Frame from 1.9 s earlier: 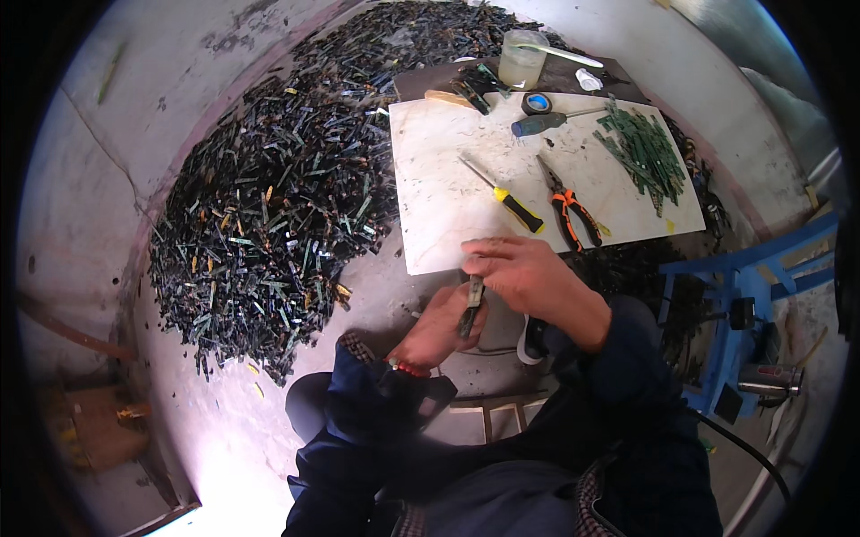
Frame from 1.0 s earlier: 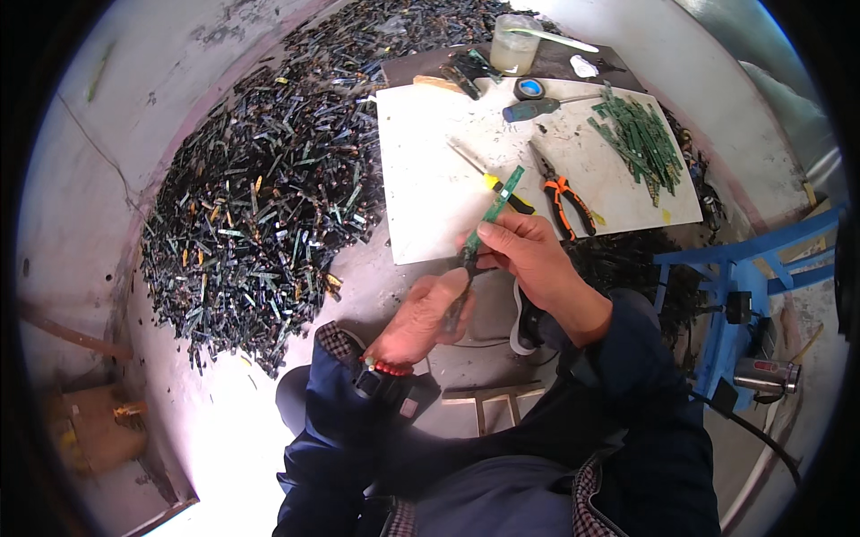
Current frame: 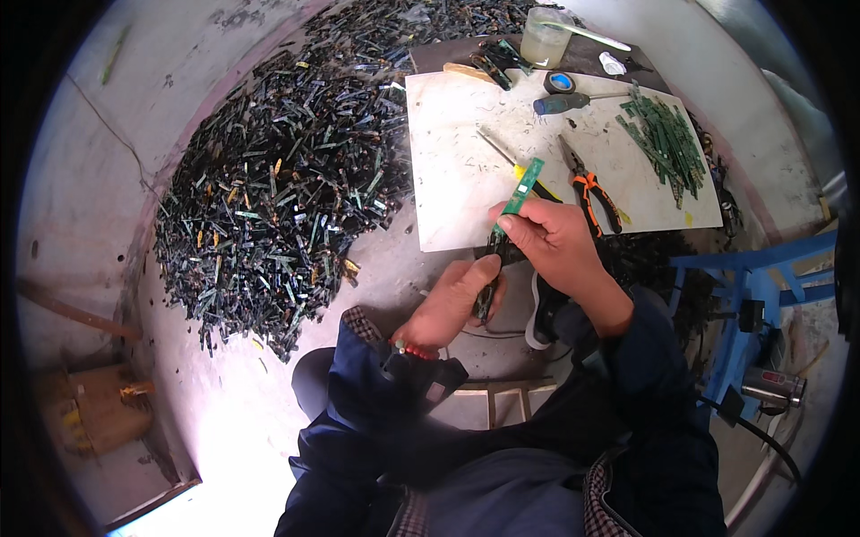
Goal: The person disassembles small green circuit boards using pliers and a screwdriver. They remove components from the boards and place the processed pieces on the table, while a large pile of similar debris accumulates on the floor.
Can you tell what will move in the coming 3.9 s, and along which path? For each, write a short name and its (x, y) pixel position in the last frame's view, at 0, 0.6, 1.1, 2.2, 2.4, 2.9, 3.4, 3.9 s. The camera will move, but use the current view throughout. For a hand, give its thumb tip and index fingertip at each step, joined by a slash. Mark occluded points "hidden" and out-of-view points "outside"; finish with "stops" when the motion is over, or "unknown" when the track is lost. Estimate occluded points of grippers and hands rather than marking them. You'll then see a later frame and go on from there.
green circuit board strip: (519, 197) (522, 190) (516, 225) (731, 216) (563, 227) (529, 279) (495, 229) (496, 229)
black plastic casing piece: (486, 285) (485, 256) (473, 237) hidden hidden hidden hidden hidden
orange and black pliers: (586, 183) (586, 183) (586, 183) (586, 183) (586, 183) (586, 183) (587, 183) (622, 177)
left hand: (493, 256)/(492, 303) (502, 261)/(496, 290) (492, 251)/(489, 278) (524, 276)/(511, 317) (499, 250)/(505, 301) (523, 290)/(506, 326) (494, 248)/(493, 291) (483, 244)/(480, 290)
right hand: (504, 227)/(506, 226) (500, 209)/(494, 215) (500, 223)/(497, 227) (710, 219)/(699, 219) (582, 255)/(583, 262) (530, 259)/(539, 264) (584, 202)/(607, 179) (632, 193)/(606, 189)

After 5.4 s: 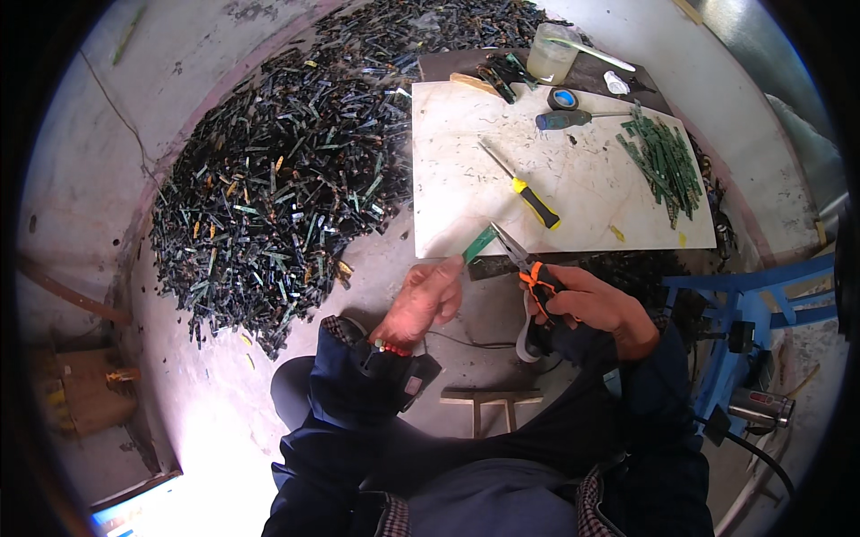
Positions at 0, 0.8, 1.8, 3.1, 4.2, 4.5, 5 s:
green circuit board strip: (476, 247) (477, 252) (470, 238) (469, 235) (463, 232) (461, 235) (457, 241)
orange and black pliers: (533, 275) (542, 281) (617, 190) (607, 188) stops
pale green toothbrush: (593, 51) (593, 51) (593, 51) (595, 46) (598, 69) (607, 53) (517, 253)
left hand: (459, 258)/(436, 300) (452, 261)/(435, 306) (454, 247)/(451, 287) (455, 247)/(457, 290) (451, 243)/(454, 287) (438, 238)/(456, 280) (428, 251)/(450, 290)
right hand: (554, 307)/(526, 293) (560, 315)/(539, 309) (608, 203)/(627, 194) (622, 60)/(623, 60) (616, 88)/(613, 97) (627, 101)/(618, 105) (576, 287)/(565, 282)

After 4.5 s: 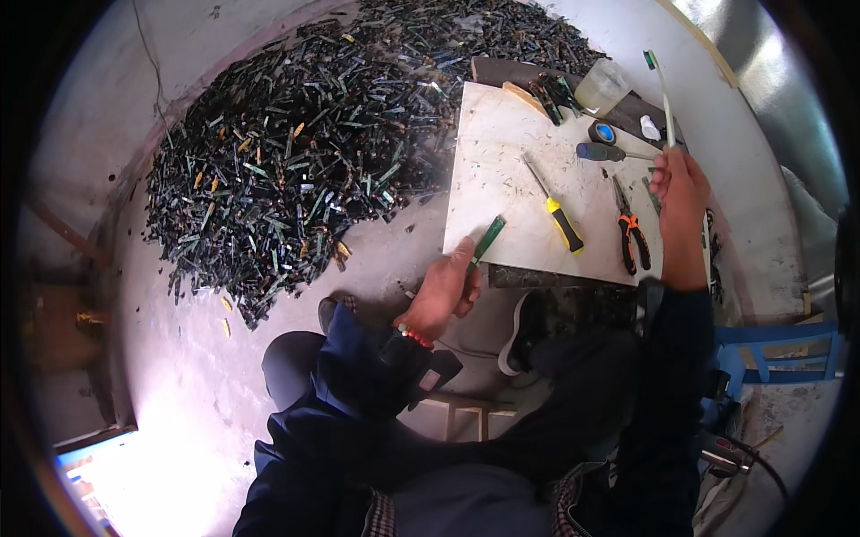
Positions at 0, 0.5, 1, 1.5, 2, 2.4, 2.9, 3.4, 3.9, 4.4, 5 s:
pale green toothbrush: (665, 105) (546, 268) (537, 278) (513, 279) (525, 264) (510, 271) (529, 255) (534, 272) (524, 273) (529, 259) (504, 284)
left hand: (464, 238)/(472, 283) (452, 249)/(464, 292) (471, 262)/(469, 299) (467, 256)/(465, 292) (461, 253)/(459, 291) (464, 254)/(458, 292) (462, 254)/(455, 292) (463, 256)/(455, 295) (464, 254)/(457, 292) (460, 252)/(456, 286) (450, 245)/(451, 271)
right hand: (665, 149)/(655, 150) (588, 311)/(577, 304) (561, 302)/(558, 302) (551, 313)/(547, 315) (550, 306)/(545, 302) (552, 298)/(547, 292) (566, 289)/(559, 283) (561, 294)/(555, 288) (566, 294)/(564, 285) (564, 292)/(554, 289) (542, 315)/(538, 316)

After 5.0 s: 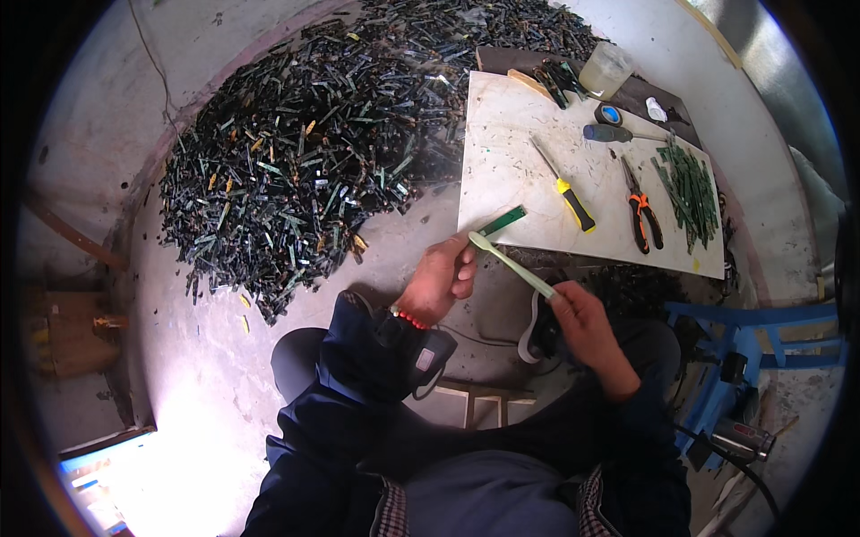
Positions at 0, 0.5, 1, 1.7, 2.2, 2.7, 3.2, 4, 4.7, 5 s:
green circuit board strip: (499, 223) (494, 226) (494, 227) (499, 227) (496, 227) (492, 226) (509, 233) (507, 283) (475, 224) (482, 221)
pale green toothbrush: (516, 266) (548, 246) (550, 248) (556, 245) (555, 247) (548, 248) (525, 219) (475, 260) (525, 239) (552, 221)
left hand: (462, 230)/(464, 255) (467, 232)/(465, 258) (462, 235)/(462, 259) (476, 246)/(478, 267) (476, 245)/(476, 270) (475, 244)/(475, 271) (488, 253)/(485, 279) (503, 255)/(502, 294) (457, 224)/(465, 264) (464, 226)/(469, 266)
right hand: (555, 296)/(552, 298) (565, 287)/(562, 286) (572, 282)/(565, 286) (577, 286)/(569, 285) (582, 275)/(576, 275) (576, 277)/(573, 274) (550, 265)/(540, 267) (533, 277)/(524, 288) (558, 277)/(552, 280) (564, 268)/(562, 271)

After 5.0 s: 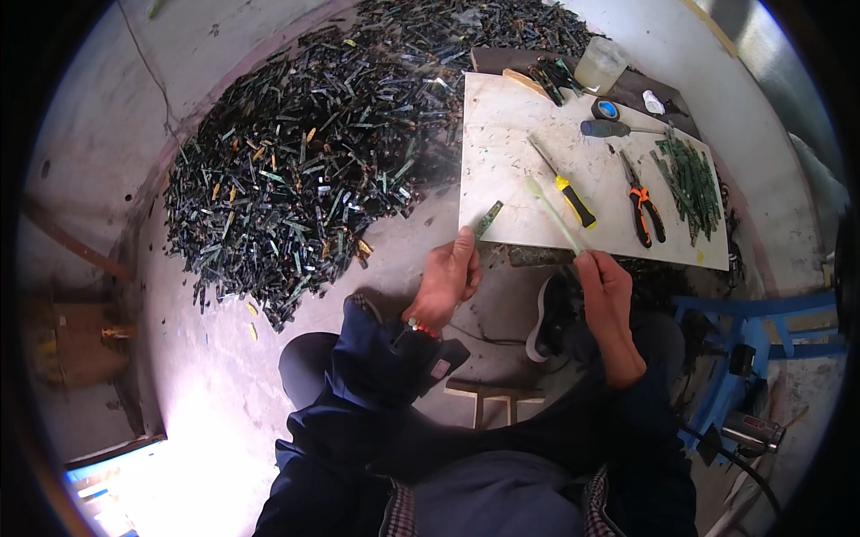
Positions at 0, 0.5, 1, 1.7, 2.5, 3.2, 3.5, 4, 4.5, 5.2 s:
green circuit board strip: (486, 222) (485, 225) (489, 226) (501, 226) (491, 223) (504, 226) (507, 228) (501, 225) stops
pale green toothbrush: (556, 219) (535, 236) (525, 248) (528, 259) (554, 225) (652, 133) (653, 81) (579, 187) (549, 234) (527, 246)
left hand: (469, 226)/(475, 266) (464, 224)/(470, 265) (466, 230)/(469, 257) (481, 236)/(481, 265) (479, 237)/(480, 278) (484, 242)/(481, 280) (488, 242)/(484, 281) (484, 238)/(483, 281) stops
right hand: (569, 266)/(567, 269) (564, 266)/(563, 270) (563, 272)/(560, 279) (573, 281)/(569, 288) (575, 265)/(571, 273) (674, 181)/(665, 168) (676, 97)/(667, 97) (629, 201)/(615, 201) (586, 264)/(574, 262) (568, 279)/(562, 273)

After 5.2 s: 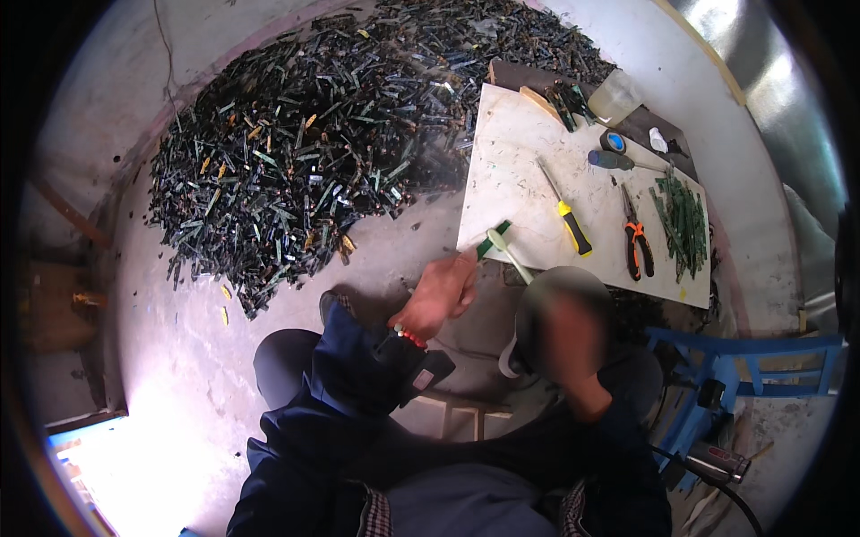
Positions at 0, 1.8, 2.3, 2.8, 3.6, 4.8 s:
green circuit board strip: (490, 240) (495, 244) (498, 239) (522, 286) (695, 230) hidden
pale green toothbrush: (517, 264) (650, 106) (632, 92) stops
left hand: (473, 250)/(464, 288) (472, 255)/(460, 296) (473, 251)/(462, 294) (510, 275)/(489, 310) (514, 305)/(491, 331) (495, 311)/(479, 322)
right hand: (555, 301)/(548, 294) (668, 118)/(664, 122) (644, 144)/(638, 149) (534, 276)/(535, 287) (691, 239)/(693, 238) (501, 310)/(487, 322)

